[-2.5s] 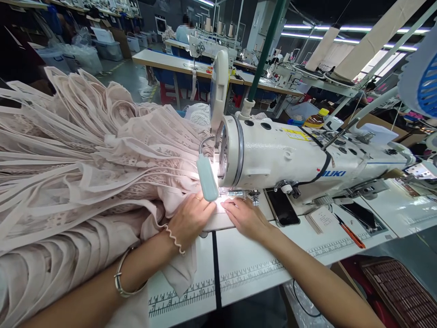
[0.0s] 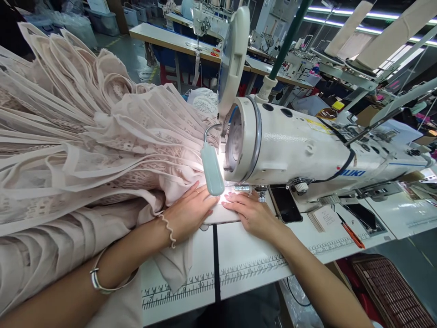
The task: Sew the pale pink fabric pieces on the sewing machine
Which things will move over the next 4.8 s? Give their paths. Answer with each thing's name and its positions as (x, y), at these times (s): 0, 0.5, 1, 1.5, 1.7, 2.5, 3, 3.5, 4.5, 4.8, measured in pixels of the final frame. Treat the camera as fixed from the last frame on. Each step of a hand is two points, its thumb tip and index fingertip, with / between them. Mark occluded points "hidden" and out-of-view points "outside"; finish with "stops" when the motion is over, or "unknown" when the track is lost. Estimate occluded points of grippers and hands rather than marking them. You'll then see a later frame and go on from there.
pale pink fabric piece: (183, 184) (187, 178) (194, 173) (195, 178) (191, 170) (188, 172) (188, 172) (190, 171) (192, 176) hidden
pale pink fabric piece: hidden hidden hidden hidden hidden hidden hidden hidden (160, 207) (174, 207)
small pale fabric label: (223, 203) (224, 200) (228, 198) (231, 196) (233, 204) (230, 206) (229, 205) (229, 204) hidden hidden
left hand: (208, 207)/(216, 205) (211, 199)/(217, 197) (217, 201)/(217, 189) (209, 194)/(211, 200) (210, 191)/(215, 191) (212, 192)/(216, 191) (211, 192)/(214, 190) (211, 192)/(215, 192) (202, 200)/(208, 208) (172, 233)/(194, 216)
right hand: (240, 208)/(222, 206) (238, 204)/(223, 197) (240, 203)/(222, 195) (238, 197)/(228, 193) (240, 200)/(230, 203) (246, 207)/(224, 194) (244, 205)/(224, 193) (244, 205)/(225, 193) (226, 211)/(226, 212) (265, 207)/(269, 216)

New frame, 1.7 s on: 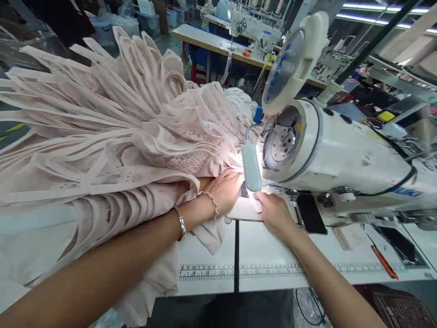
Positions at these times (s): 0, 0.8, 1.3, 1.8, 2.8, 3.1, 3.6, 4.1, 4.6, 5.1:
pale pink fabric piece: hidden hidden hidden hidden (194, 194) (205, 196) (215, 190) (228, 204) (222, 194) (219, 196)
small pale fabric label: hidden hidden hidden hidden hidden hidden (353, 234) (355, 242) (273, 203) (253, 202)
left hand: (238, 187)/(242, 188) (239, 189)/(242, 188) (238, 188)/(240, 187) (239, 189)/(241, 189) (232, 194)/(235, 202) (201, 219)/(220, 208) (227, 207)/(235, 203) (241, 223)/(255, 221) (233, 205)/(244, 198) (239, 214)/(248, 204)
right hand: (263, 200)/(253, 202) (269, 208)/(248, 192) (267, 207)/(248, 192) (268, 206)/(249, 191) (252, 208)/(249, 210) (293, 212)/(294, 222) (361, 238)/(357, 239) (367, 247)/(358, 249) (273, 199)/(270, 195) (260, 204)/(257, 205)

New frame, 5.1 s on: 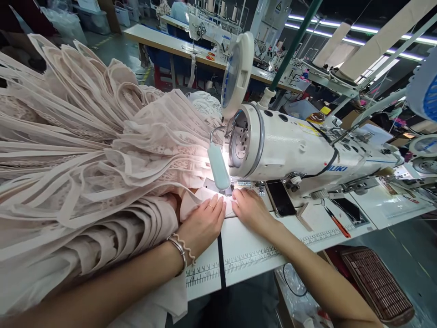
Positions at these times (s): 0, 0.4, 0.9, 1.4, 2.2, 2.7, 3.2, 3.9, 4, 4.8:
pale pink fabric piece: (195, 200) (194, 200) (194, 199) (195, 200) (194, 198) (194, 198) (193, 197) (195, 183) (194, 183) (192, 186)
small pale fabric label: (230, 200) (227, 199) (226, 197) (229, 194) (229, 197) (229, 198) (229, 197) (222, 197) stops
left hand: (216, 214)/(225, 203) (211, 213)/(227, 204) (217, 212)/(228, 203) (222, 211)/(229, 204) (221, 210)/(231, 201) (222, 208)/(230, 198) (221, 206)/(229, 195) (207, 197)/(219, 196) (209, 198)/(217, 200) (215, 200)/(218, 205)
right hand: (236, 200)/(234, 202) (231, 195)/(231, 202) (231, 197)/(227, 199) (236, 200)/(223, 196) (237, 199)/(224, 195) (238, 199)/(225, 199) (238, 197)/(226, 199) (239, 202)/(223, 198) (240, 202)/(224, 198) (241, 199)/(228, 202)

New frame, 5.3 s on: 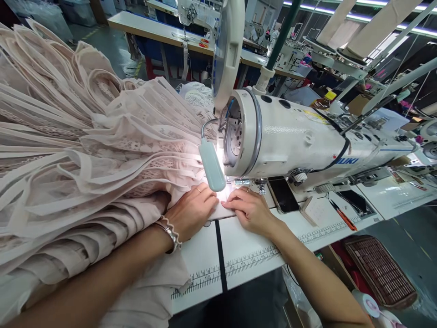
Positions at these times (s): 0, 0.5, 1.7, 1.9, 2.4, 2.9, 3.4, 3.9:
pale pink fabric piece: (186, 185) (187, 185) (187, 182) (192, 180) (194, 172) (192, 172) stops
small pale fabric label: (223, 196) (223, 196) (226, 194) (230, 191) (232, 200) (229, 203) (228, 202) (227, 199)
left hand: (213, 203)/(217, 205) (205, 203)/(218, 201) (210, 192)/(212, 195) (210, 193)/(211, 198) (212, 187)/(214, 187) (210, 187)/(215, 185) stops
right hand: (238, 204)/(223, 208) (239, 204)/(223, 206) (239, 199)/(221, 192) (240, 198)/(223, 190) (240, 196)/(230, 199) (243, 197)/(224, 190) stops

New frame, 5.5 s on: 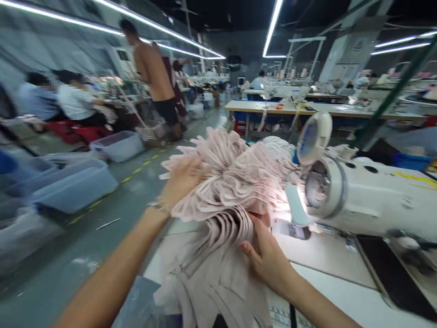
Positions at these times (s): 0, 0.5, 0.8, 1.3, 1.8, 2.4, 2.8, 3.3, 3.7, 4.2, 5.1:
bundle of pale pink fabric pieces: (222, 182) (220, 187) (218, 194) (220, 188) (217, 185) (222, 187) (223, 184) (223, 187) (231, 184) stops
pale pink fabric piece: hidden hidden hidden hidden hidden (283, 267) (286, 267) (290, 246) (280, 233) (272, 216) (268, 213)
small pale fabric label: hidden hidden hidden hidden hidden hidden hidden hidden outside outside (296, 232)
left hand: (199, 178)/(207, 165) (223, 176)/(222, 179) (223, 187)/(222, 194) (216, 175)/(222, 167) (223, 219)/(224, 202) (244, 238)/(253, 231) (273, 303)/(250, 295) (252, 288)/(245, 297) (274, 264)/(299, 261) (291, 246)/(293, 246) (274, 236)/(287, 228)
right hand: (241, 241)/(244, 216) (248, 223)/(240, 220) unknown

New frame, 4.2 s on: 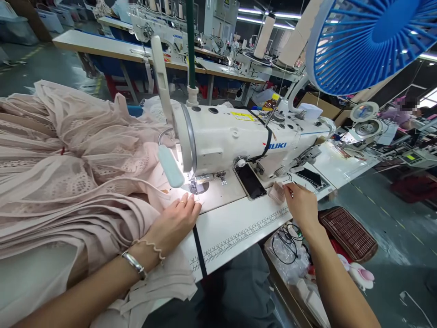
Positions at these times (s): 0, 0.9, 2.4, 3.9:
small pale fabric label: (281, 190) (193, 193) (198, 195) (199, 192)
left hand: (190, 208)/(196, 204) (174, 208)/(187, 192) (193, 212)/(202, 198) (189, 207)/(200, 194)
right hand: (284, 186)/(280, 189) (201, 192)/(205, 198) (212, 193)/(198, 193) (213, 193)/(201, 197)

